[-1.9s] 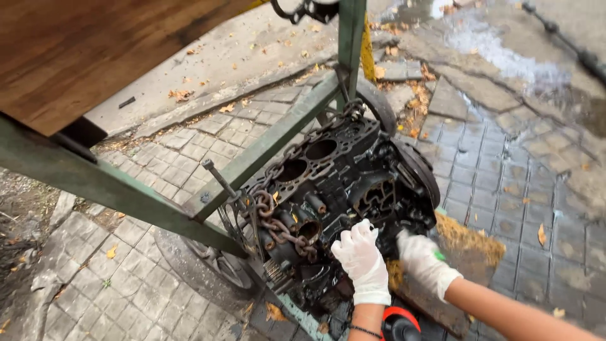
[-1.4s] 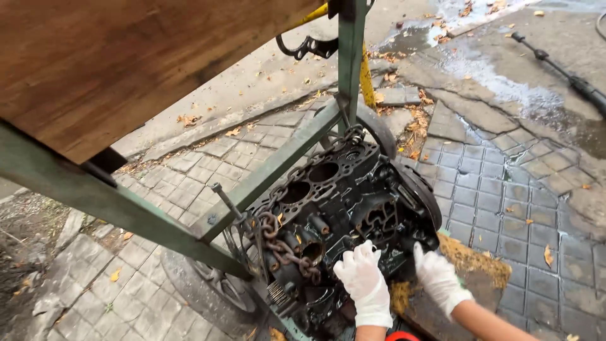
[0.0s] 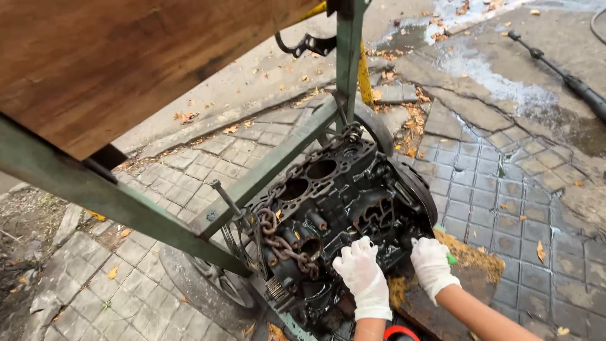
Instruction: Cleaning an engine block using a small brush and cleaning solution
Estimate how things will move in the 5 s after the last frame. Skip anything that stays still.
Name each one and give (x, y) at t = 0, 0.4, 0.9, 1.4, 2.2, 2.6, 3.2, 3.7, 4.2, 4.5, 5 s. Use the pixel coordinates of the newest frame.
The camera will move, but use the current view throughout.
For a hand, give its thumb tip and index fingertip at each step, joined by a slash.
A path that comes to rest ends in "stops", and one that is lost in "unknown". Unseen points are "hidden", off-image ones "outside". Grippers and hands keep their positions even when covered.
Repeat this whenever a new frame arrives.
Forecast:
green-handled brush: (448, 257) (442, 253) (443, 241) (440, 235) (453, 239) (475, 265) (447, 251) (416, 262) hidden hidden hidden
right hand: (413, 239)/(419, 246) (409, 240)/(417, 248) (425, 246)/(421, 248) (421, 248)/(416, 244) (434, 248)/(434, 247) (475, 266)/(485, 269) (453, 267)/(451, 250) (416, 261)/(409, 245) (412, 255)/(401, 248) (412, 246)/(408, 247) (401, 242)/(399, 241)

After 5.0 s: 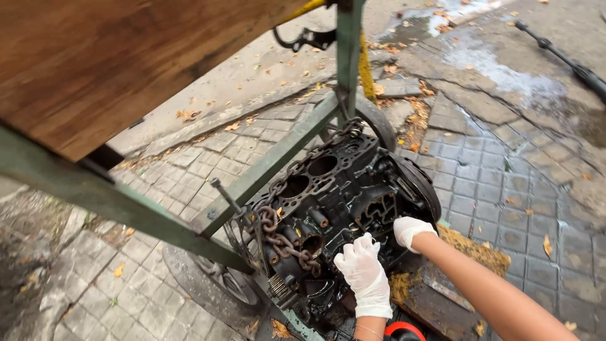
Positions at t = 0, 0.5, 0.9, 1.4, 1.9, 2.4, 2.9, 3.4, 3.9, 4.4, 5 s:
green-handled brush: hidden (442, 227) hidden hidden hidden (418, 234) (416, 233) (422, 234) (407, 232) (404, 221) (406, 227)
right hand: (404, 238)/(401, 237) (427, 234)/(424, 229) (415, 234)/(415, 236) (407, 245)/(404, 248) (398, 241)/(399, 241) (438, 237)/(434, 240) (417, 224)/(418, 215) (434, 235)/(430, 224) (396, 227)/(399, 240) (397, 219)/(396, 234) (397, 224)/(401, 237)

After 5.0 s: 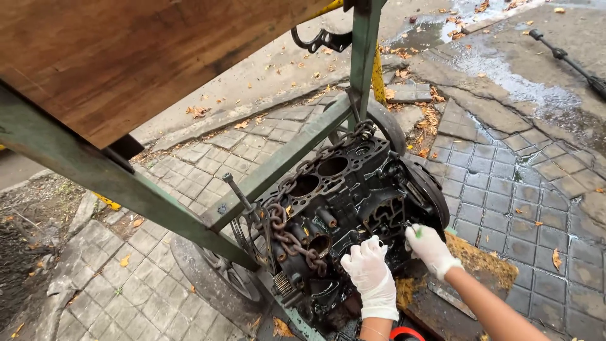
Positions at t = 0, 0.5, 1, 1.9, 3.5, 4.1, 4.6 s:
green-handled brush: (417, 235) (447, 238) (451, 241) (455, 245) (473, 287) (485, 275) (459, 241)
right hand: (408, 232)/(411, 245) (434, 233)/(431, 248) (432, 233)/(433, 246) (418, 234)/(424, 245) (446, 286)/(426, 277) (436, 278)/(431, 277) (413, 241)/(410, 256)

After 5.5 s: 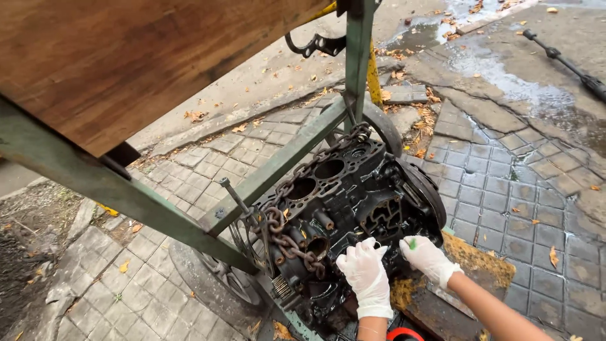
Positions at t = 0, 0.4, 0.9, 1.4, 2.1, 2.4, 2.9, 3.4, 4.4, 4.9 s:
green-handled brush: (412, 244) (431, 306) (426, 316) stops
flat metal scraper blade: (454, 301) (454, 301) (446, 298) (412, 269) (404, 268) (400, 268) (395, 267) (400, 259) (411, 245) (403, 249)
right hand: (402, 245)/(412, 256) (422, 308)/(419, 303) (443, 308)/(452, 296) (423, 275)/(412, 257) (399, 262)/(410, 267) (403, 265)/(409, 267) (404, 273)/(400, 261) (405, 271)/(400, 260) (416, 261)/(410, 246) (411, 264)/(402, 248)

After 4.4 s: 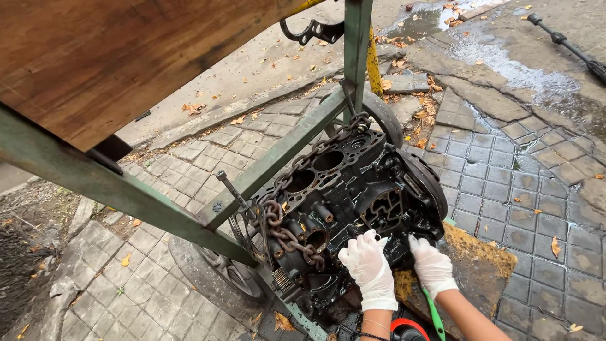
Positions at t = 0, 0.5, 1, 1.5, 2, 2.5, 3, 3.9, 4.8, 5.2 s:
flat metal scraper blade: (410, 237) (404, 241) (398, 244) (396, 244) hidden hidden hidden hidden hidden (432, 258)
right hand: (416, 252)/(410, 238) (410, 256)/(402, 240) (412, 258)/(400, 244) (412, 257)/(398, 247) (414, 249)/(394, 243) (413, 248)/(394, 241) (406, 248)/(397, 242) (399, 255)/(400, 255) (400, 258)/(399, 256) (437, 264)/(429, 259)

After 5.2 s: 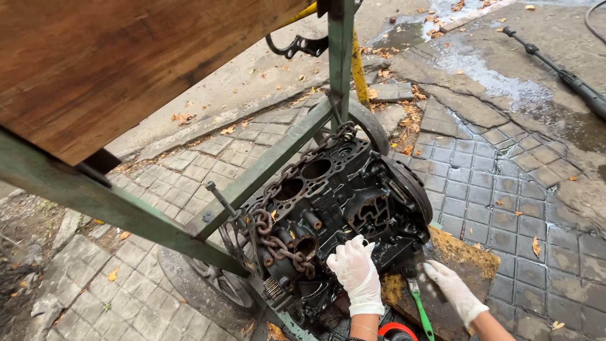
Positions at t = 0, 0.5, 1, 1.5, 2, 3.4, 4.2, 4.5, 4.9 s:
flat metal scraper blade: (420, 260) (426, 255) (432, 253) (405, 243) (408, 235) (400, 241) hidden hidden hidden
right hand: (425, 266)/(417, 262) (425, 259)/(430, 259) (434, 259)/(439, 270) (420, 256)/(412, 247) (418, 246)/(416, 232) (402, 251)/(406, 250) (407, 256)/(399, 247) (402, 256)/(400, 254) (391, 246)/(399, 247)

